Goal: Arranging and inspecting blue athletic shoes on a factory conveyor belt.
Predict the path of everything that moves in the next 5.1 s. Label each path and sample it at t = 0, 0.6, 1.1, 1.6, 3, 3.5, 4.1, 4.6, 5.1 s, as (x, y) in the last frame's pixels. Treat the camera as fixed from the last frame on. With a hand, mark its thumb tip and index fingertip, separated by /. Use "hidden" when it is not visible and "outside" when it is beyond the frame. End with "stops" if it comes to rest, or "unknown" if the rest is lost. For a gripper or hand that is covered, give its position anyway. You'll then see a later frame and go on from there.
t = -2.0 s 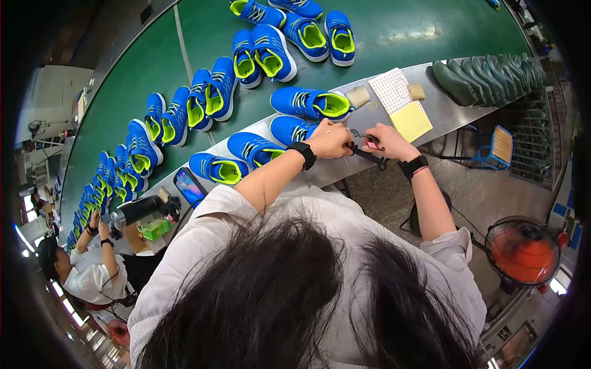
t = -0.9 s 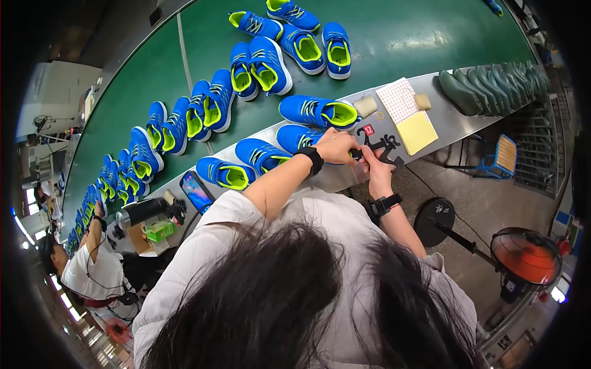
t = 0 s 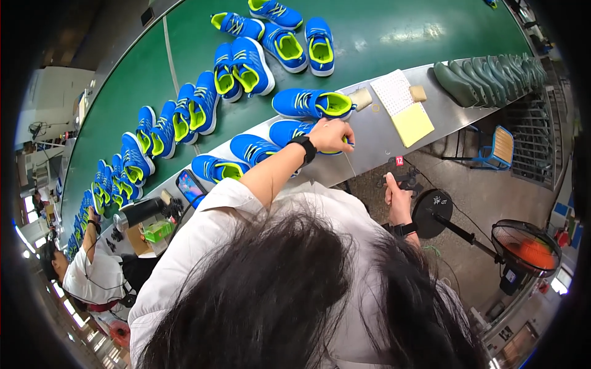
black plastic shoe hanger: (403, 175) (346, 134) (299, 186) (281, 168) (276, 195) (255, 185) (260, 177) (277, 174) (288, 193)
black plastic shoe hanger: (406, 183) (398, 148) (321, 182) (297, 156) hidden (308, 135) (295, 136) (310, 118) hidden
blue athletic shoe: (254, 149) (254, 149) (254, 149) (254, 149) (289, 146) (271, 135) (265, 120) (290, 115) (290, 139)
left hand: (349, 151)/(347, 145) (327, 139)/(328, 144) (298, 168)/(294, 172) (270, 161)/(287, 166) (268, 191)/(279, 186) (243, 184)/(259, 176) (248, 173)/(249, 177) (261, 170)/(267, 168) (265, 193)/(256, 187)
right hand: (388, 174)/(387, 184) (378, 144)/(363, 150) (318, 186)/(309, 179) (289, 159)/(291, 158) (312, 156)/(315, 145) (289, 156)/(310, 129) (274, 148)/(302, 123) (291, 131)/(317, 121) (314, 173)/(304, 163)

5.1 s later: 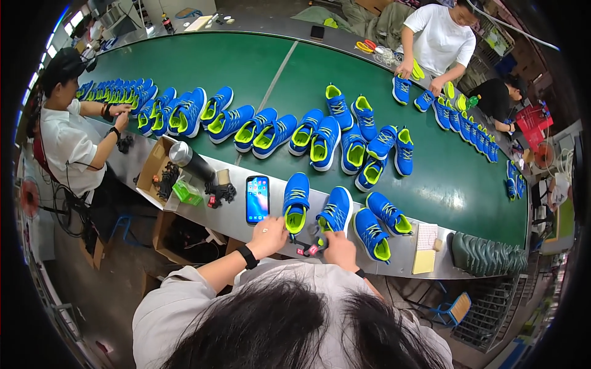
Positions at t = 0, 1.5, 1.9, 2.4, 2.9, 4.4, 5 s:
black plastic shoe hanger: (303, 246) (435, 209) hidden hidden hidden hidden hidden
black plastic shoe hanger: hidden hidden hidden (381, 139) (460, 160) hidden hidden
blue athletic shoe: (295, 203) (433, 180) (423, 190) stops
blue athletic shoe: (335, 214) (449, 180) (437, 185) stops
blue athletic shoe: (339, 107) (339, 107) (329, 107) (329, 109) (408, 126) (366, 163) (366, 163)
blue athletic shoe: (364, 117) (364, 117) (364, 117) (360, 116) (409, 139) (382, 175) (382, 175)
blue athletic shoe: (382, 143) (382, 143) (382, 143) (374, 150) (444, 159) (473, 164) (489, 213)
blue athletic shoe: (404, 151) (404, 151) (404, 151) (397, 155) (441, 143) (471, 150) (489, 206)
blue athletic shoe: hidden hidden hidden (426, 169) (426, 169) (426, 169) (432, 159)
left hand: (287, 235)/(282, 227) (359, 146)/(358, 138) (348, 105)/(330, 105) (340, 107)/(334, 105) (398, 140)/(406, 140) (411, 179)/(409, 176) (434, 168)/(442, 159)
right hand: (329, 245)/(326, 235) (441, 191)/(441, 196) (405, 160)/(404, 150) (386, 144)/(390, 143) (449, 159)/(447, 150) (468, 175)/(466, 165) (482, 227)/(484, 218)

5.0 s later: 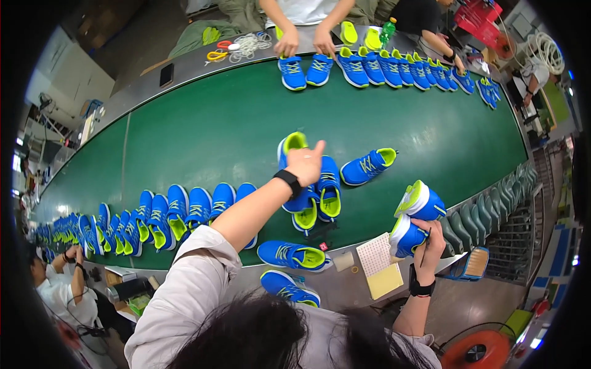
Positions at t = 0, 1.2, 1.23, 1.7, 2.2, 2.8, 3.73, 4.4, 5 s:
black plastic shoe hanger: hidden (288, 223) (286, 223) (309, 233) (321, 258) (335, 284) hidden (373, 194) (316, 152)
blue athletic shoe: (289, 288) (289, 288) (289, 288) (289, 288) (289, 288) (289, 288) (351, 227) (368, 184) (363, 188)
blue athletic shoe: (293, 256) (293, 256) (293, 256) (293, 256) (293, 256) (308, 258) (369, 210) (392, 168) (387, 182)
blue athletic shoe: (408, 235) (146, 225) (147, 232) (190, 242) (220, 266) (222, 272) (228, 273) (243, 274) (243, 274)
blue athletic shoe: (422, 201) (173, 239) (173, 244) (216, 255) (243, 265) (244, 272) (252, 275) (274, 273) (274, 273)
blue athletic shoe: (295, 161) (250, 194) (250, 202) (275, 210) (256, 215) (250, 212) stops
blue athletic shoe: (368, 167) (291, 177) (287, 177) (307, 175) (291, 195) (283, 203) stops
left hand: (312, 167)/(320, 145) (157, 248)/(148, 238) (159, 253)/(153, 244) (199, 261)/(191, 255) (236, 271)/(238, 266) (261, 306)/(252, 293) (267, 305)/(255, 296) (342, 232)/(332, 211) (333, 232)/(324, 223)
right hand: (422, 235)/(418, 221) (276, 209)/(269, 209) (278, 215)/(271, 214) (300, 224)/(301, 223) (292, 236)/(288, 233) (342, 281)/(331, 273) (374, 236)/(373, 220) (381, 191)/(383, 182) (327, 156)/(324, 139)

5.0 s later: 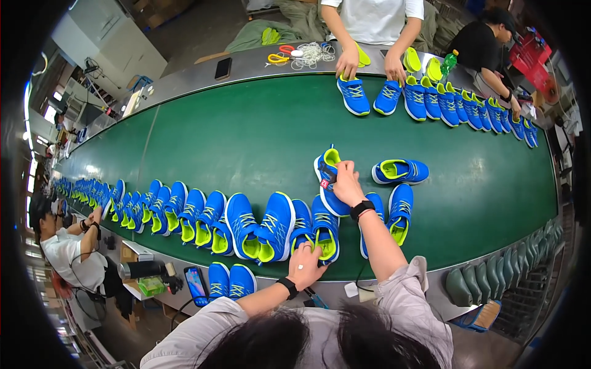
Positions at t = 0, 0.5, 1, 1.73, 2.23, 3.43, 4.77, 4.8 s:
black plastic shoe hanger: (328, 177) (444, 192) (426, 242) (373, 264) (357, 267) hidden (446, 172) (444, 170)
blue athletic shoe: (331, 182) (424, 171) (419, 221) (344, 252) (342, 251) (339, 246) (334, 246) (332, 245)
blue athletic shoe: (401, 172) (401, 172) (388, 175) (291, 233) (299, 243) (295, 242) (290, 244) (288, 244)
blue athletic shoe: hidden hidden hidden (435, 213) (435, 213) (422, 177) (434, 186) (433, 183)
left hand: (326, 265)/(319, 253) (349, 234)/(344, 229) (366, 185)/(378, 175) (319, 279)/(329, 264) (334, 287)/(337, 264) (326, 280)/(332, 270) (324, 277)/(331, 264) (322, 278)/(330, 264)
right hand: (338, 183)/(339, 165) (437, 183)/(441, 174) (419, 248)/(420, 233) (371, 256)/(370, 252) (349, 267)/(351, 254) (412, 181)/(417, 178) (436, 174)/(431, 180) (438, 172)/(433, 177)

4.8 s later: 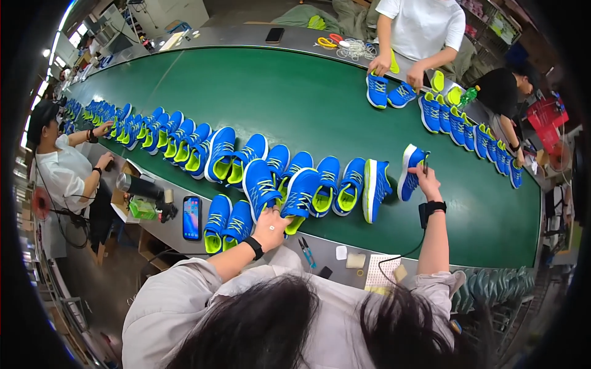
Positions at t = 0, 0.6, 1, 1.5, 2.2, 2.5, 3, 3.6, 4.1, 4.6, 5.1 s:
black plastic shoe hanger: (425, 165) (416, 183) (408, 199) (396, 230) (409, 239) (431, 215) (419, 171) (452, 231) (454, 246) (412, 246) (267, 261)
blue athletic shoe: (217, 222) (217, 222) (217, 222) (217, 222) (217, 222) (217, 222) (217, 222) (217, 222) (235, 223) (259, 222) (277, 224)
blue athletic shoe: (238, 225) (238, 225) (238, 225) (238, 225) (238, 225) (238, 225) (238, 225) (238, 225) (255, 236) (283, 231) (303, 223)
blue athletic shoe: (300, 198) (306, 200) (305, 199) (304, 195) (356, 205) (384, 218) (392, 218) (435, 217) stops
blue athletic shoe: (261, 187) (267, 187) (266, 187) (265, 186) (328, 192) (357, 201) (367, 201) (418, 206) stops
blue athletic shoe: (375, 189) (381, 193) (399, 192) (375, 195) stops
blue athletic shoe: (411, 172) (400, 173) (418, 164) (409, 208) (395, 217) stops
blue athletic shoe: hidden hidden hidden hidden (424, 190) (424, 190) (414, 189) (466, 202) (450, 217) (448, 221) (448, 221)
blue athletic shoe: hidden hidden hidden hidden (447, 191) (447, 191) (440, 193) (461, 222) (460, 226) (456, 236) (456, 236)
left hand: (281, 228)/(293, 217) (287, 229)/(298, 216) (287, 228)/(298, 216) (289, 229)/(296, 218) (359, 236)/(349, 213) (371, 255)/(371, 238) (379, 253)/(381, 237) (415, 268)/(413, 257) (252, 247)/(252, 241) (269, 272)/(265, 254) (239, 272)/(233, 258)
right hand: (418, 165)/(413, 171) (389, 168)/(394, 172) (409, 189)/(409, 182) (399, 233)/(400, 220) (408, 236)/(403, 234) (426, 210)/(426, 216) (423, 179)/(425, 182) (461, 221)/(459, 217) (461, 236)/(459, 232) (418, 250)/(417, 241) (271, 267)/(271, 257)

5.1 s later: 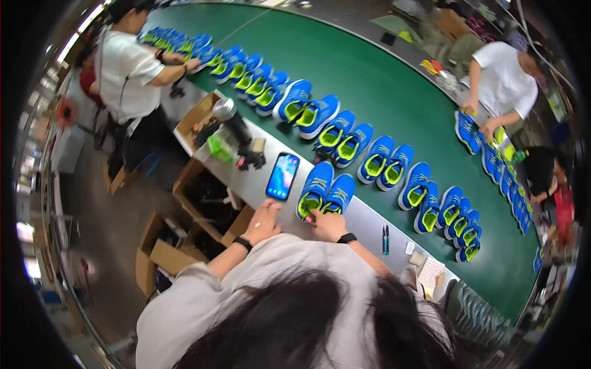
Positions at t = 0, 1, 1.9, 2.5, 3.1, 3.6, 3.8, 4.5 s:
black plastic shoe hanger: hidden hidden (431, 251) (356, 235) (387, 241) (416, 245) stops
blue athletic shoe: (315, 190) (494, 242) stops
blue athletic shoe: (338, 196) (500, 252) (494, 248) (494, 248) (494, 248) (494, 248) (494, 248) hidden
blue athletic shoe: hidden hidden hidden (470, 218) (470, 218) (470, 218) (470, 218) (486, 201)
left hand: (277, 224)/(278, 207) (406, 252)/(408, 250) (422, 247)/(419, 249) (354, 236)/(347, 232) (431, 226)/(438, 214) (445, 253)/(443, 253) (435, 251)/(433, 251) (419, 260)/(417, 258)
right hand: (312, 225)/(313, 215) (495, 249)/(491, 257) (436, 257)/(437, 250) (453, 246)/(455, 249) (457, 251)/(456, 253) (444, 264)/(442, 267) (462, 251)/(461, 253) (489, 192)/(486, 191)

